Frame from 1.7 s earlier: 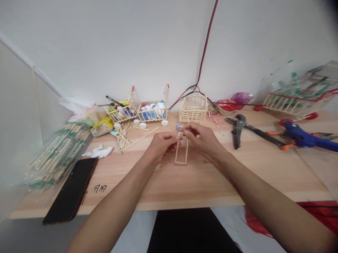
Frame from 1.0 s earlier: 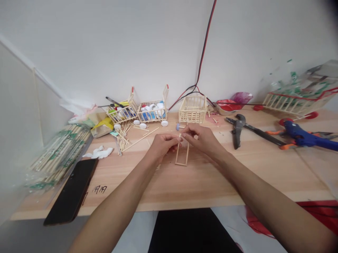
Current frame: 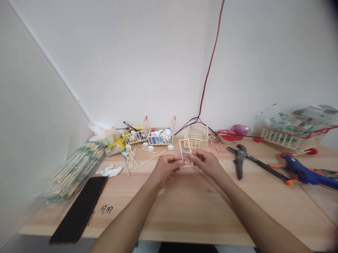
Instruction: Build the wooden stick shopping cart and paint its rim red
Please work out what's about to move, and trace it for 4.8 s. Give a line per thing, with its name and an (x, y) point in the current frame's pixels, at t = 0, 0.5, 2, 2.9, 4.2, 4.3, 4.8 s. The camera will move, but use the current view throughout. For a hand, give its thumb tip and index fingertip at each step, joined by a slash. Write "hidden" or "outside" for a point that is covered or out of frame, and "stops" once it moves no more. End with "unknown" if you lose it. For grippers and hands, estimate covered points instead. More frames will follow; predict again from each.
rectangular wooden stick frame: (186, 153) (183, 152) (182, 152) (199, 133) (196, 129) stops
left hand: (186, 161)/(185, 162) (185, 158)/(183, 161) (183, 157)/(182, 158) (173, 146)/(172, 143) (182, 131)/(187, 128) stops
right hand: (189, 155)/(192, 161) (187, 158)/(189, 163) (187, 159)/(189, 163) (210, 136)/(209, 139) (208, 132)/(208, 134) stops

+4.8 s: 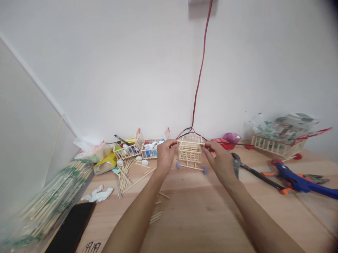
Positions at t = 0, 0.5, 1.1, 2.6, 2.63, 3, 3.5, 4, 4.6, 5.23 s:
rectangular wooden stick frame: (191, 143) (191, 143) (190, 145) (195, 148) (195, 148) (194, 151) (198, 153) stops
left hand: (177, 145)/(182, 144) (177, 146)/(182, 145) (177, 145)/(181, 144) (182, 151)/(183, 151) (182, 151)/(183, 151) (181, 156)/(182, 155) (182, 157)/(183, 150) (183, 154)/(187, 153) (181, 157)/(182, 150) (184, 156)/(183, 151)
right hand: (203, 147)/(202, 146) (203, 148)/(203, 148) (203, 149)/(202, 148) (209, 149)/(206, 148) (209, 150)/(206, 148) (206, 154)/(202, 148) (208, 153)/(203, 150) (208, 152)/(203, 150) stops

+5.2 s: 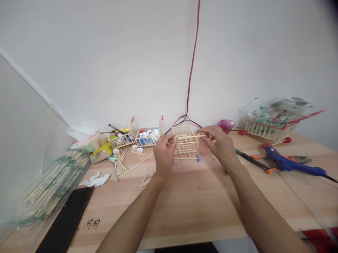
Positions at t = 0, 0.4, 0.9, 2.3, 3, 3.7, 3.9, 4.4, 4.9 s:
rectangular wooden stick frame: (190, 137) (191, 136) (188, 133) (190, 135) (190, 135) (190, 136) (192, 136) (203, 129) (194, 140)
left hand: (176, 142)/(176, 137) (177, 138)/(180, 139) (176, 136)/(178, 136) (174, 139)/(178, 138) (175, 138)/(178, 138) (177, 142)/(178, 142) (179, 141)/(180, 142) (176, 141)/(178, 138) (177, 142)/(179, 140)
right hand: (203, 137)/(198, 132) (204, 134)/(201, 134) (204, 131)/(203, 133) (204, 135)/(201, 134) (204, 135)/(202, 134) (206, 133)/(202, 134) (207, 133)/(204, 133) (218, 130)/(216, 131) (210, 139)/(211, 142)

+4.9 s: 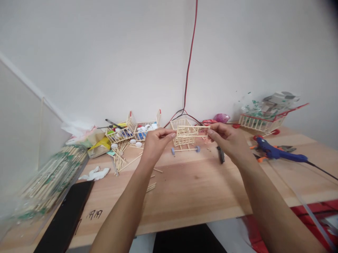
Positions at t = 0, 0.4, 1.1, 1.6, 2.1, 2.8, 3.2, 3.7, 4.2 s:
rectangular wooden stick frame: (192, 131) (185, 142) (184, 143) (187, 149) (184, 155) (188, 151) (190, 153) (191, 157) (198, 162)
left hand: (176, 134)/(177, 131) (173, 145)/(172, 145) (172, 145)/(172, 147) (172, 144)/(173, 152) (172, 145)/(173, 149) (176, 148)/(175, 147) (179, 151)/(180, 149) (178, 153)/(181, 149) (183, 153)/(183, 152)
right hand: (207, 130)/(207, 133) (199, 136)/(199, 140) (197, 139)/(196, 142) (206, 150)/(199, 147) (199, 145)/(195, 150) (205, 141)/(197, 138) (184, 148)/(183, 145) (184, 146)/(185, 148) (190, 141)/(188, 146)

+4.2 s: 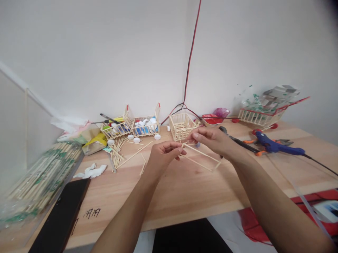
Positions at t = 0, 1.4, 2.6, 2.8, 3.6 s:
rectangular wooden stick frame: (201, 157) (184, 140) (186, 142) (185, 143) (197, 150)
left hand: (184, 148)/(184, 147) (170, 139)/(168, 138) (173, 142)/(174, 142) (173, 142)/(173, 142) (177, 154)/(181, 146)
right hand: (192, 135)/(190, 141) (191, 134)/(194, 144) (194, 131)/(193, 141) (194, 131)/(193, 141) (208, 148)/(211, 155)

